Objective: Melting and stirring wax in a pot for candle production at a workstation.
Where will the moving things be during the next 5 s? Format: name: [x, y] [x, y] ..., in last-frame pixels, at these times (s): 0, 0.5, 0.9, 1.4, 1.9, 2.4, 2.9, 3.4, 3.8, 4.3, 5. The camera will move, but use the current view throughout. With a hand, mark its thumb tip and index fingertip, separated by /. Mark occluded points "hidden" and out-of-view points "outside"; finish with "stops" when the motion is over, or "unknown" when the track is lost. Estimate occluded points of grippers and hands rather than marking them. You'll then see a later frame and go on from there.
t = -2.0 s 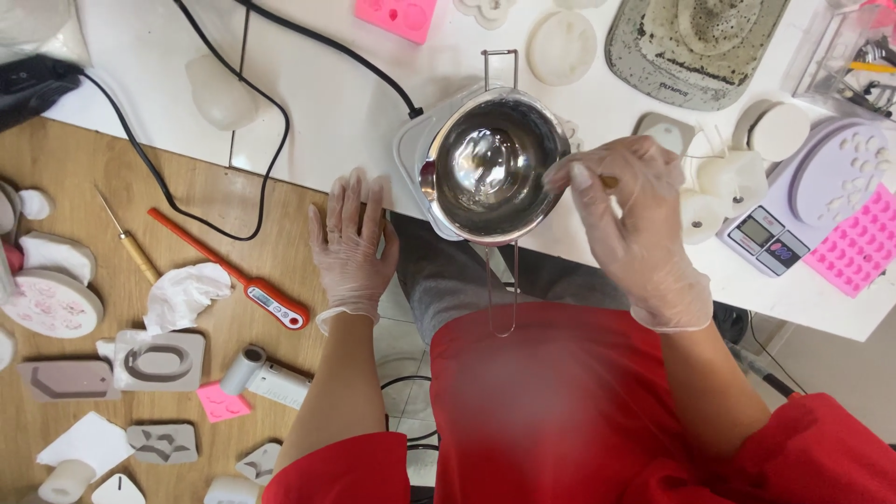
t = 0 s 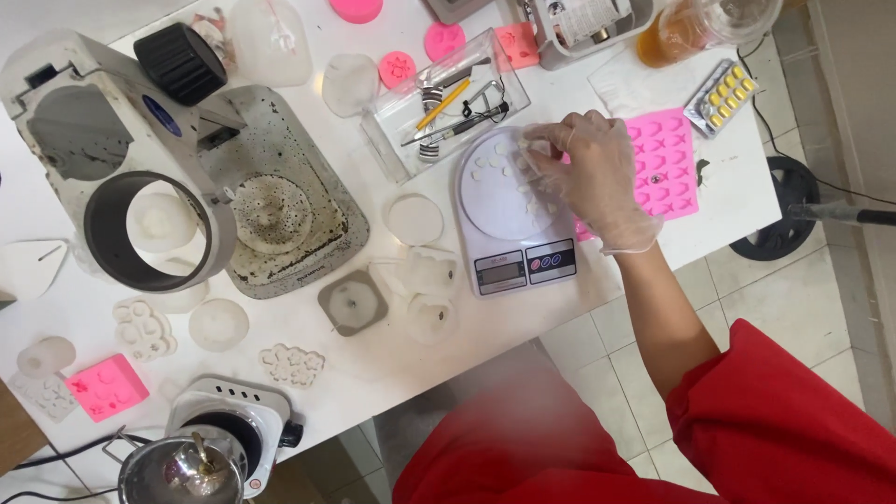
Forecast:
gold metal stirring spoon: [200, 448] [200, 448] [200, 448] [200, 448] [200, 448] [200, 448] [200, 448] [200, 448] [200, 448] [200, 448] [149, 409]
small white wax piece: hidden [514, 143] [517, 150] outside outside outside outside outside [148, 472] hidden hidden
right hand: [524, 159]/[529, 143] [509, 152]/[511, 138] [527, 168]/[523, 149] outside/[318, 458] outside outside outside outside [166, 476]/[153, 466] [167, 403]/[161, 368] [150, 378]/[150, 349]

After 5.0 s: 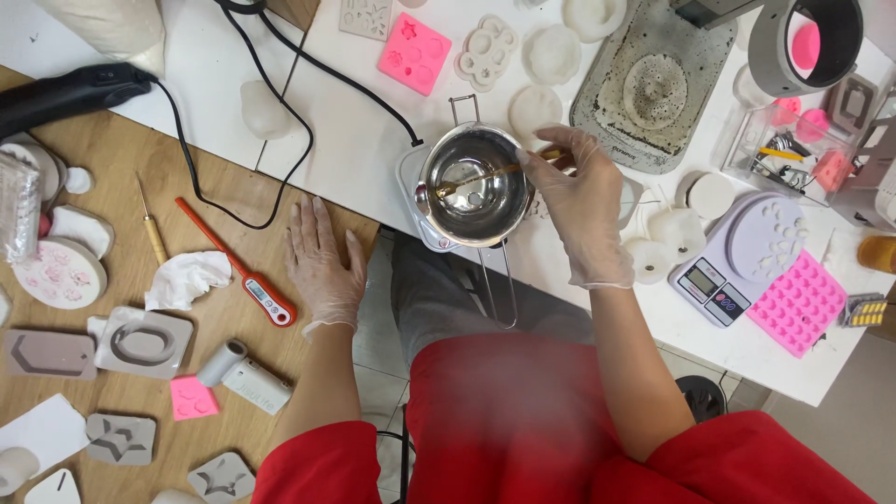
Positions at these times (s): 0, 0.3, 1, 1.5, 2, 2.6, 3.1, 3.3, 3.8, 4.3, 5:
gold metal stirring spoon: [497, 172] [495, 167] [501, 169] [516, 177] [514, 200] [495, 210] [478, 202] [491, 191] [490, 178] [481, 184] [483, 188]
left hand: [352, 233]/[318, 197] [351, 230]/[320, 195] [360, 228]/[328, 191] [362, 242]/[332, 209] [363, 247]/[331, 212] [365, 250]/[331, 215] stops
right hand: [520, 154]/[540, 136] [531, 157]/[550, 137] [528, 162]/[515, 150] [548, 167]/[528, 173] [551, 200]/[537, 212] [528, 212]/[519, 222] [512, 197]/[504, 213] [523, 188]/[515, 203] [533, 180]/[520, 194] [519, 177]/[509, 194] [518, 183]/[512, 199]

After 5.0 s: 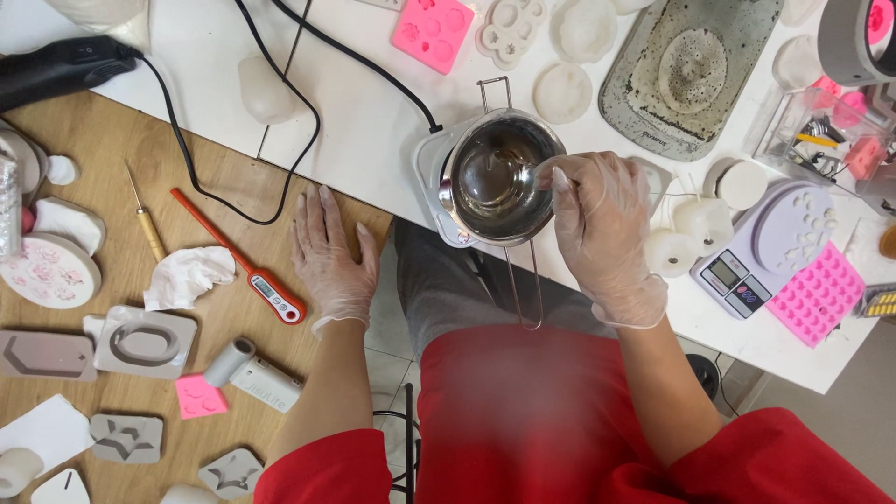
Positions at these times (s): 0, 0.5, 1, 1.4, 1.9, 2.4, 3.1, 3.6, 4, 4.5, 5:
gold metal stirring spoon: [526, 175] [525, 177] [526, 173] [522, 172] [515, 176] [540, 183] [533, 190] [526, 168] [548, 173] [529, 177] [544, 172]
right hand: [558, 166]/[545, 183] [560, 171]/[545, 183] [559, 169]/[545, 181] [553, 165]/[541, 182] [549, 172]/[534, 189] [578, 170]/[557, 186] [581, 172]/[553, 188] [572, 162]/[548, 181] [588, 155]/[563, 180] [584, 161]/[553, 182] [589, 170]/[555, 184]

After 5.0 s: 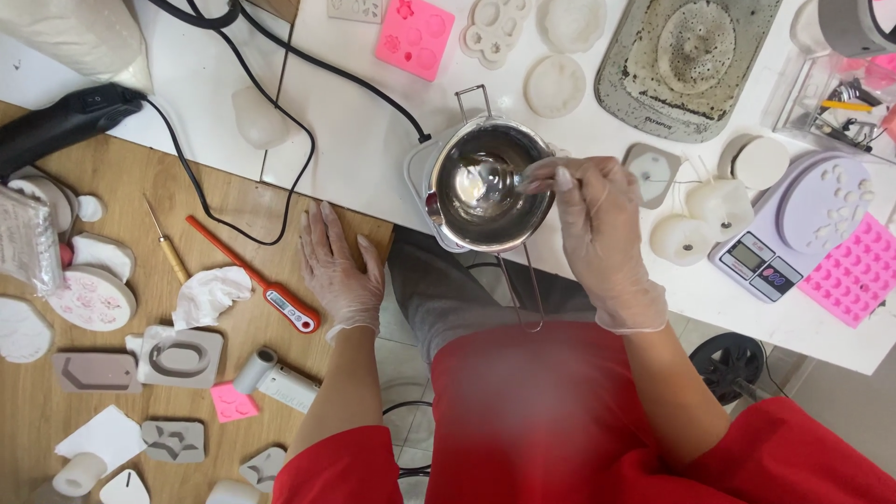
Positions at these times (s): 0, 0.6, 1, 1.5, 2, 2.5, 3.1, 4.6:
gold metal stirring spoon: [519, 181] [516, 191] [521, 190] [509, 192] [527, 187] [507, 137] [492, 129] [493, 109]
steel melting pot with wire handle: [493, 183] [493, 183] [493, 183] [493, 183] [493, 183] [493, 183] [478, 183] [467, 152]
left hand: [365, 238]/[328, 203] [361, 235]/[325, 202] [360, 236]/[323, 202] [358, 232]/[323, 198] [357, 221]/[322, 189] [423, 245]/[411, 213] [477, 271]/[470, 251] [424, 241]/[380, 214]
right hand: [562, 176]/[535, 190] [559, 173]/[532, 185] [556, 172]/[536, 196] [552, 172]/[533, 194] [551, 170]/[549, 187] [523, 123]/[525, 115] [501, 99]/[502, 90] [512, 80]/[510, 69]

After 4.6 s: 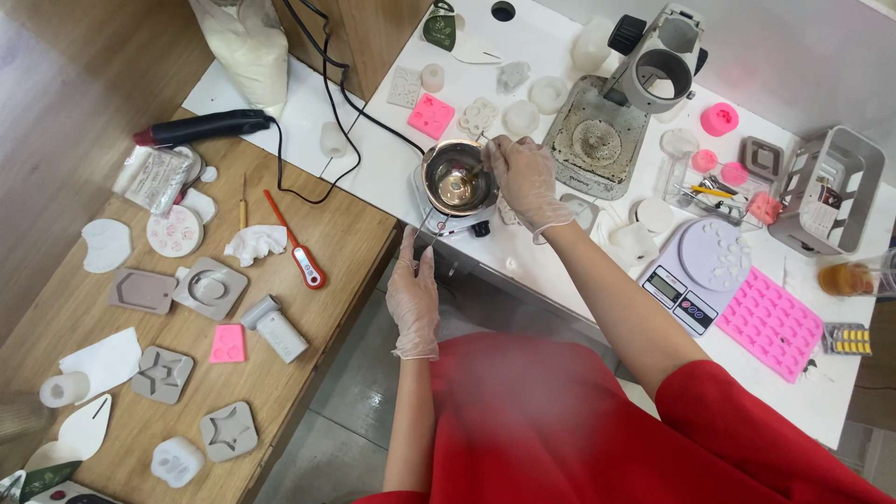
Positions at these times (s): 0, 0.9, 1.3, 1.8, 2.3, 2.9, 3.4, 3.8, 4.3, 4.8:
gold metal stirring spoon: [477, 171] [483, 173] [471, 175] [476, 170] [453, 178] [471, 179] [477, 185] [474, 190] [499, 189] [489, 198]
left hand: [432, 255]/[406, 224] [435, 257]/[407, 224] [432, 259]/[408, 232] [431, 261]/[406, 231] [432, 263]/[406, 230] [435, 271]/[411, 240] [436, 274]/[412, 243] [437, 272]/[415, 243] [441, 279]/[430, 251] [444, 282]/[430, 256]
right hand: [484, 149]/[487, 154] [486, 148]/[488, 151] [481, 158]/[483, 160] [486, 151]/[486, 155] [458, 161]/[454, 165] [474, 157]/[474, 157] [480, 162]/[480, 160] [489, 170]/[486, 175] [516, 173]/[511, 184] [508, 180]/[503, 194]

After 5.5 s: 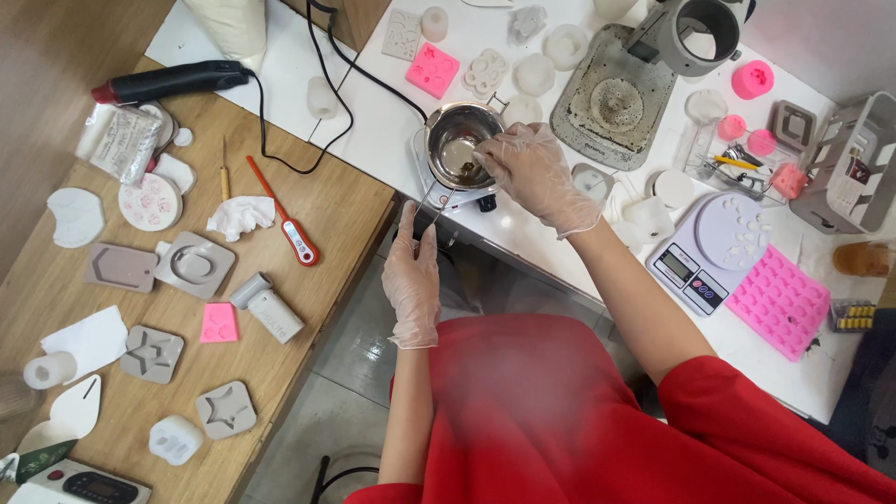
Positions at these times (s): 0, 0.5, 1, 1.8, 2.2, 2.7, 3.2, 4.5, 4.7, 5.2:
left hand: [434, 236]/[416, 210] [433, 228]/[406, 198] [431, 228]/[405, 197] [431, 231]/[406, 201] [431, 235]/[406, 204] [430, 235]/[406, 204] [430, 237]/[405, 205] [425, 233]/[400, 208] [423, 230]/[391, 212] [420, 231]/[371, 212]
right hand: [479, 156]/[485, 163] [481, 139]/[489, 148] [480, 147]/[489, 153] [479, 147]/[490, 152] [476, 151]/[484, 151] [476, 153]/[482, 153] [473, 155]/[479, 152] [483, 168]/[481, 161] [484, 177]/[480, 164] [489, 188]/[485, 170]

